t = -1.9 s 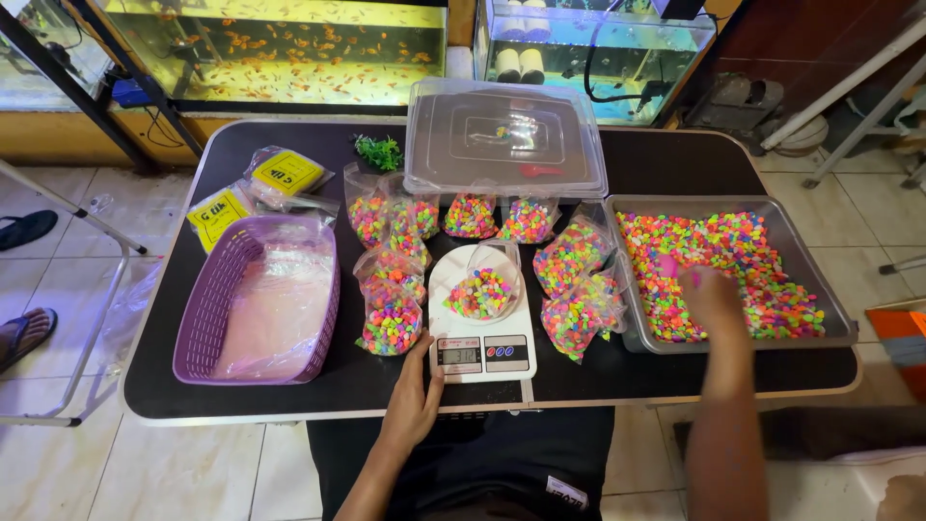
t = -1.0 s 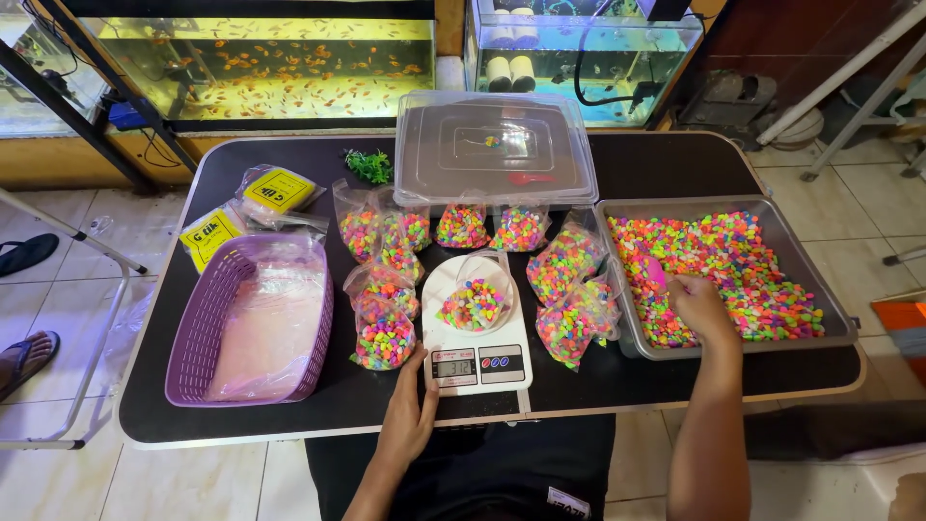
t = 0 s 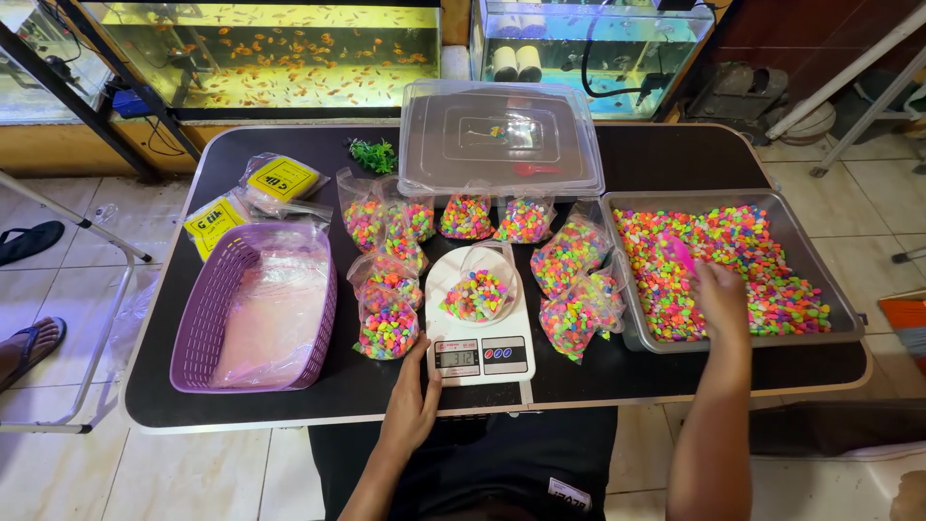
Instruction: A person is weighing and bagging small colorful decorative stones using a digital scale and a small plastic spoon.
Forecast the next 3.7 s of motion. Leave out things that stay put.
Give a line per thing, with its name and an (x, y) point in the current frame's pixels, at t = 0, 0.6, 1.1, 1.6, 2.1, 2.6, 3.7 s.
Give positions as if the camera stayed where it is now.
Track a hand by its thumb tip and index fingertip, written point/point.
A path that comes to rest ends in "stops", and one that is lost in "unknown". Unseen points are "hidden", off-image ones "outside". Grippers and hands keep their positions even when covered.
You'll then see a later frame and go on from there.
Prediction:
small pink plastic spoon: (684, 258) (652, 254) (538, 263) (533, 266) (709, 307) (675, 296) (673, 296)
right hand: (699, 266)/(687, 275) (671, 261)/(660, 266) (554, 264)/(549, 267) (547, 283)/(556, 275) (715, 299)/(733, 307) (686, 289)/(697, 320) (681, 288)/(688, 315)

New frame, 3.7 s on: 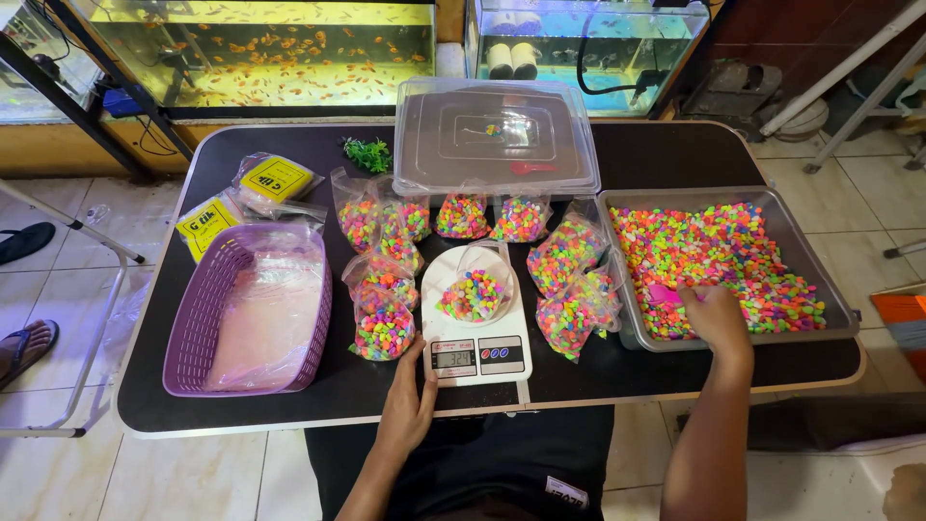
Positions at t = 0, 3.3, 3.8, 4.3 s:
small pink plastic spoon: (670, 294) (670, 284) (675, 285) (683, 276)
right hand: (678, 285)/(684, 312) (677, 287)/(674, 294) (680, 284)/(681, 290) (695, 275)/(691, 285)

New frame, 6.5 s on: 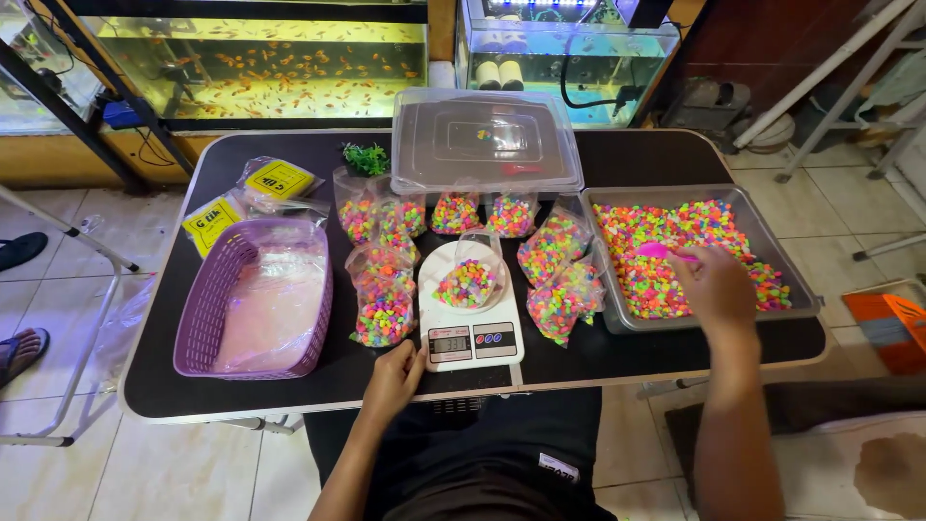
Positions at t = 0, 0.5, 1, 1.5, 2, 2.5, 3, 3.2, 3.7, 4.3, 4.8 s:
small pink plastic spoon: (663, 253) (718, 277) (714, 265) (684, 263) (653, 261) (649, 259) (653, 259) (654, 255) (647, 247) (652, 243) (661, 237)
right hand: (669, 259)/(677, 255) (722, 271)/(736, 286) (716, 267)/(717, 278) (646, 251)/(648, 264) (657, 252)/(654, 264) (658, 251)/(651, 272) (663, 252)/(660, 275) (663, 250)/(655, 272) (659, 249)/(648, 270) (670, 250)/(661, 262) (674, 245)/(669, 249)

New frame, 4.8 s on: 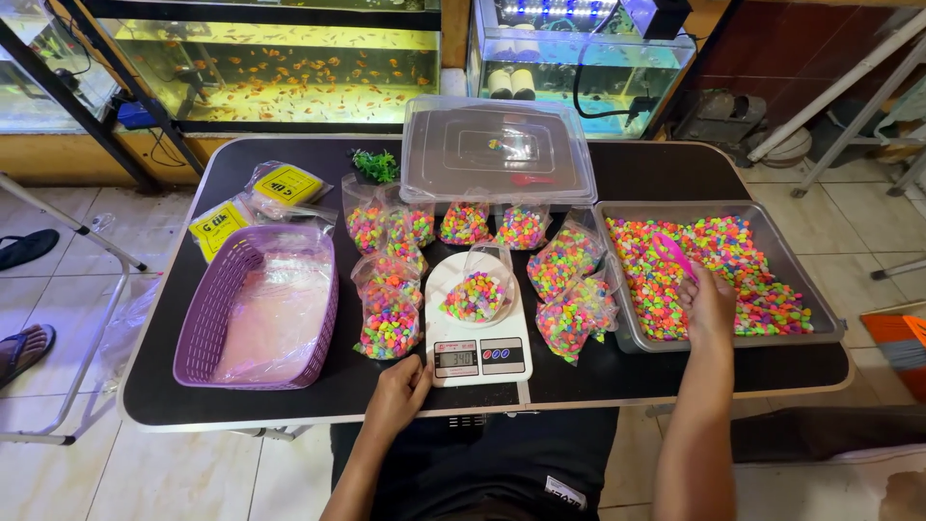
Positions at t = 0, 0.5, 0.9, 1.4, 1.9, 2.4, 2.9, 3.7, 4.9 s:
small pink plastic spoon: (677, 256) (565, 256) (513, 267) (645, 247) (653, 270) (670, 264) (651, 262) (649, 269) (656, 265)
right hand: (691, 265)/(685, 270) (589, 258)/(579, 261) (516, 274)/(520, 272) (650, 255)/(653, 247) (650, 264)/(655, 270) (677, 260)/(680, 264) (660, 268)/(658, 266) (660, 274)/(656, 271) (667, 269)/(655, 281)

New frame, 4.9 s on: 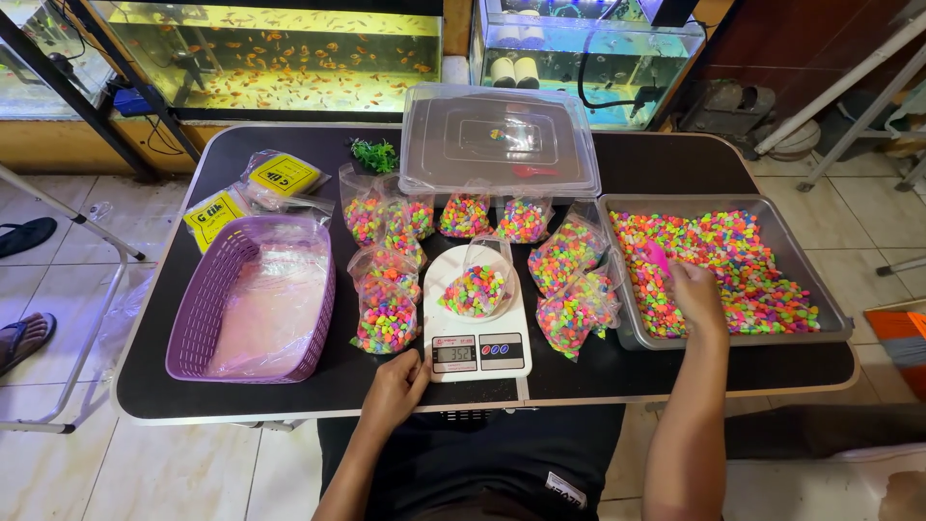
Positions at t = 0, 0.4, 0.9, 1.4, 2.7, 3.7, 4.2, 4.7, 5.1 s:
small pink plastic spoon: (660, 259) (682, 243) (680, 241) (579, 249) (671, 246) (657, 249) (649, 252) (662, 245) (682, 235)
right hand: (671, 263)/(658, 275) (692, 250)/(685, 272) (693, 249)/(678, 262) (598, 254)/(586, 255) (678, 245)/(688, 257) (665, 245)/(666, 248) (659, 257)/(655, 254) (674, 245)/(674, 247) (694, 233)/(681, 247)

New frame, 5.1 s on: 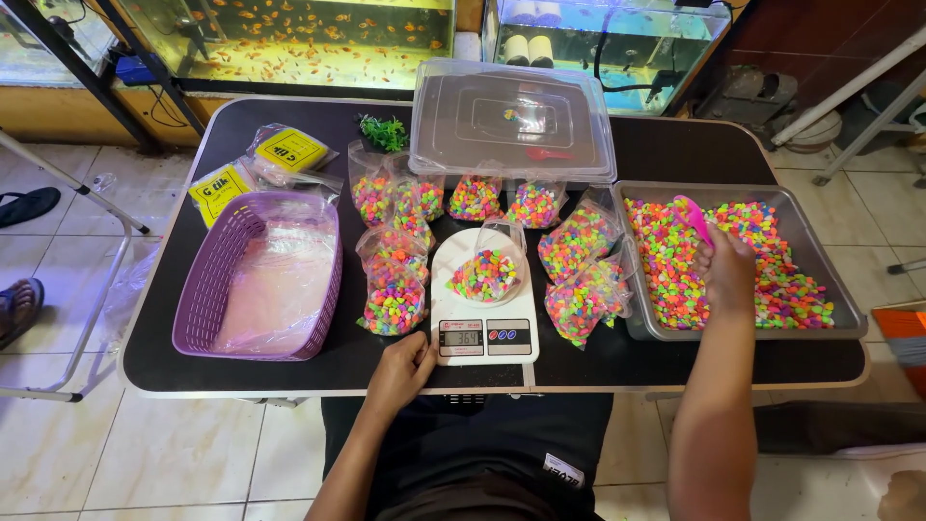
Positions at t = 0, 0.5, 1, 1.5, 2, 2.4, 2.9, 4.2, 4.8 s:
small pink plastic spoon: (699, 226) (667, 223) (554, 236) (525, 246) (644, 241) (681, 295) (680, 284) (691, 277) (685, 268)
right hand: (711, 225)/(696, 238) (684, 224)/(670, 235) (575, 238)/(562, 238) (528, 254)/(536, 253) (644, 246)/(654, 245) (685, 279)/(697, 297) (688, 268)/(698, 273) (695, 271)/(699, 278) (691, 270)/(691, 276)

